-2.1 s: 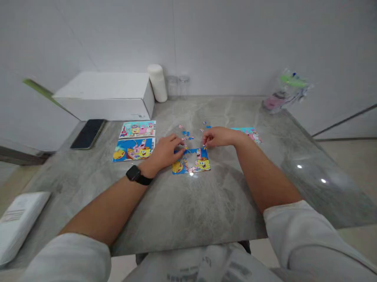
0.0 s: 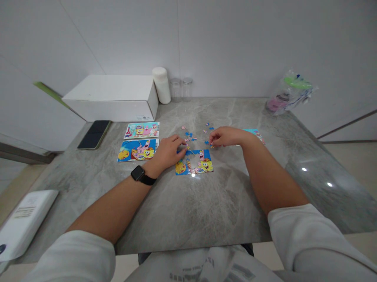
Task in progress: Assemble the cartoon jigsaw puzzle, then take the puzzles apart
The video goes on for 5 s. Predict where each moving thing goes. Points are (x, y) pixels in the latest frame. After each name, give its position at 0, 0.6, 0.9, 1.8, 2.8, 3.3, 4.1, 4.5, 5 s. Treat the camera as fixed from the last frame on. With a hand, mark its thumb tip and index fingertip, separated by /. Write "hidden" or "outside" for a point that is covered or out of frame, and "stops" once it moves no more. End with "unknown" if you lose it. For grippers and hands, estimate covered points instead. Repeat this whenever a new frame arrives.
pink patterned puzzle piece: (204, 131) (204, 131) (204, 131) (204, 131) (204, 131) (205, 132) (206, 135) (207, 143) (201, 153)
orange and yellow puzzle piece: (187, 147) (168, 145) (169, 146) (173, 145) stops
left hand: (186, 149)/(185, 146) (168, 143)/(164, 142) (170, 146)/(167, 145) (162, 122)/(158, 137) (160, 129)/(161, 141) (166, 134)/(166, 145) (174, 144)/(169, 158) (185, 150)/(184, 157) (192, 155)/(193, 157)
right hand: (213, 147)/(210, 147) (219, 149)/(216, 149) (218, 149)/(215, 148) (201, 132)/(199, 132) (224, 121)/(221, 114) (206, 131)/(206, 128) (209, 139)/(208, 138) (208, 142)/(208, 140) (200, 152)/(202, 152)

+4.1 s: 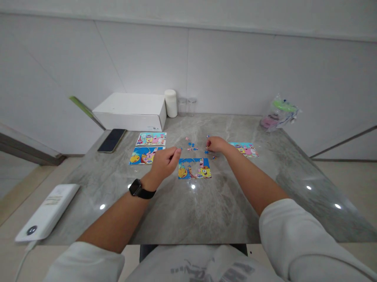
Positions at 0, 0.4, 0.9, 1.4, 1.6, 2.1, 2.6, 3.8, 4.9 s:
pink patterned puzzle piece: (206, 146) (206, 152) (201, 160) (198, 163) (198, 163) (195, 169) stops
left hand: (180, 150)/(174, 162) (188, 157)/(186, 162) (193, 162)/(194, 163) (192, 164)/(192, 167) (193, 164)/(192, 167) (191, 171)/(191, 167) (194, 176)/(192, 173) (194, 176)/(195, 174) (160, 143)/(165, 152)
right hand: (209, 149)/(208, 149) (207, 151)/(208, 150) (200, 159)/(202, 159) (197, 164)/(198, 164) (198, 162)/(198, 162) (199, 170)/(197, 170) (199, 171)/(196, 172) (206, 162)/(204, 163) (215, 154)/(213, 156)

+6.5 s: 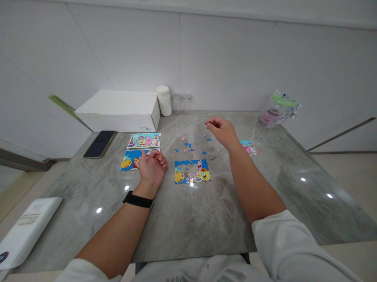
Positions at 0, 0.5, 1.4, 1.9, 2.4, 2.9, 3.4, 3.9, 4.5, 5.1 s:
orange and yellow puzzle piece: (173, 154) (173, 154) (173, 155) (191, 164) (190, 169) stops
left hand: (145, 149)/(157, 154) (144, 152)/(156, 156) (153, 149)/(159, 154) (186, 175)/(184, 165) (190, 183)/(188, 168) stops
right hand: (207, 125)/(205, 125) (194, 140)/(193, 139) (174, 155)/(174, 153) (194, 168)/(193, 168) (193, 173)/(191, 173) (194, 173)/(191, 173) (193, 174)/(191, 174) (193, 173)/(191, 173) (192, 173)/(190, 173) (191, 170)/(191, 172)

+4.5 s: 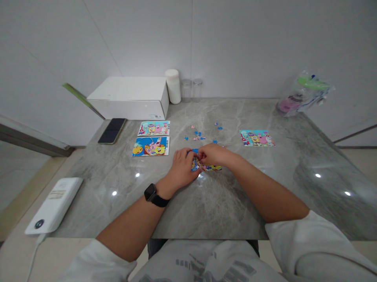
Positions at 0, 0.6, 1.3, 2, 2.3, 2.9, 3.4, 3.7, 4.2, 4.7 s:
orange and yellow puzzle piece: (200, 160) (199, 159) (200, 159) (200, 160) (200, 160) (200, 160) (205, 153) (216, 142) (228, 143) (227, 144)
left hand: (200, 169)/(198, 158) (200, 170)/(198, 157) (200, 170)/(198, 158) (200, 170)/(198, 157) (200, 167)/(198, 157) (200, 168)/(198, 156) (199, 167)/(198, 155) (200, 170)/(202, 165) (199, 170)/(202, 169) (194, 151)/(192, 161)
right hand: (202, 161)/(200, 161) (201, 158)/(201, 160) (205, 159)/(200, 161) (204, 160)/(201, 162) (204, 160)/(201, 161) (203, 162)/(201, 163) (207, 153)/(204, 154) (218, 143)/(215, 143) (231, 139)/(228, 139) (230, 138)/(227, 138)

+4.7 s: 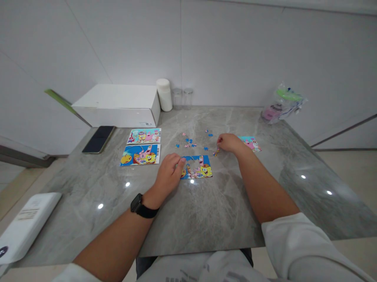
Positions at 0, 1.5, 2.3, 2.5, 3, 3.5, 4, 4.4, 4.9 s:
pink and white puzzle piece: (187, 146) (187, 146) (187, 146) (187, 146) (187, 146) (188, 146) (194, 150) (193, 151) (194, 154)
left hand: (184, 159)/(183, 169) (176, 143)/(178, 142) (178, 145)/(179, 144) (178, 145)/(179, 144) (177, 142)/(179, 141) (178, 142)/(180, 141) (191, 150)/(190, 153) stops
right hand: (220, 145)/(218, 145) (216, 133)/(209, 139) (200, 143)/(197, 143) (191, 145)/(189, 144) (187, 148)/(186, 147) (190, 149)/(188, 149) (195, 152)/(196, 152) (192, 154)/(193, 153) (194, 155)/(194, 153)

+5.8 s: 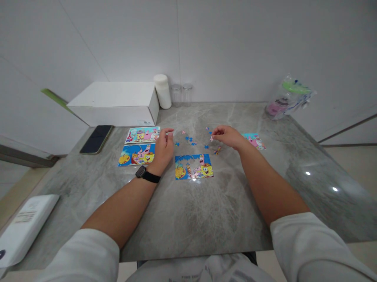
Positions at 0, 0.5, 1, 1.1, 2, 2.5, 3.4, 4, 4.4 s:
orange and yellow puzzle piece: (219, 149) (219, 149) (219, 149) (219, 149) (219, 149) (218, 150) (193, 164) (191, 168) (191, 168)
left hand: (171, 134)/(173, 131) (172, 135)/(174, 130) (172, 135)/(174, 131) (172, 135)/(174, 131) (172, 135)/(176, 131) (173, 135)/(176, 132) (177, 137)/(180, 135) stops
right hand: (212, 138)/(212, 137) (214, 141)/(213, 141) (219, 131)/(216, 129) (218, 130)/(215, 130) (218, 136)/(217, 137) (220, 150)/(221, 148) (194, 164)/(193, 165) (194, 168)/(192, 168) (194, 168)/(192, 169)

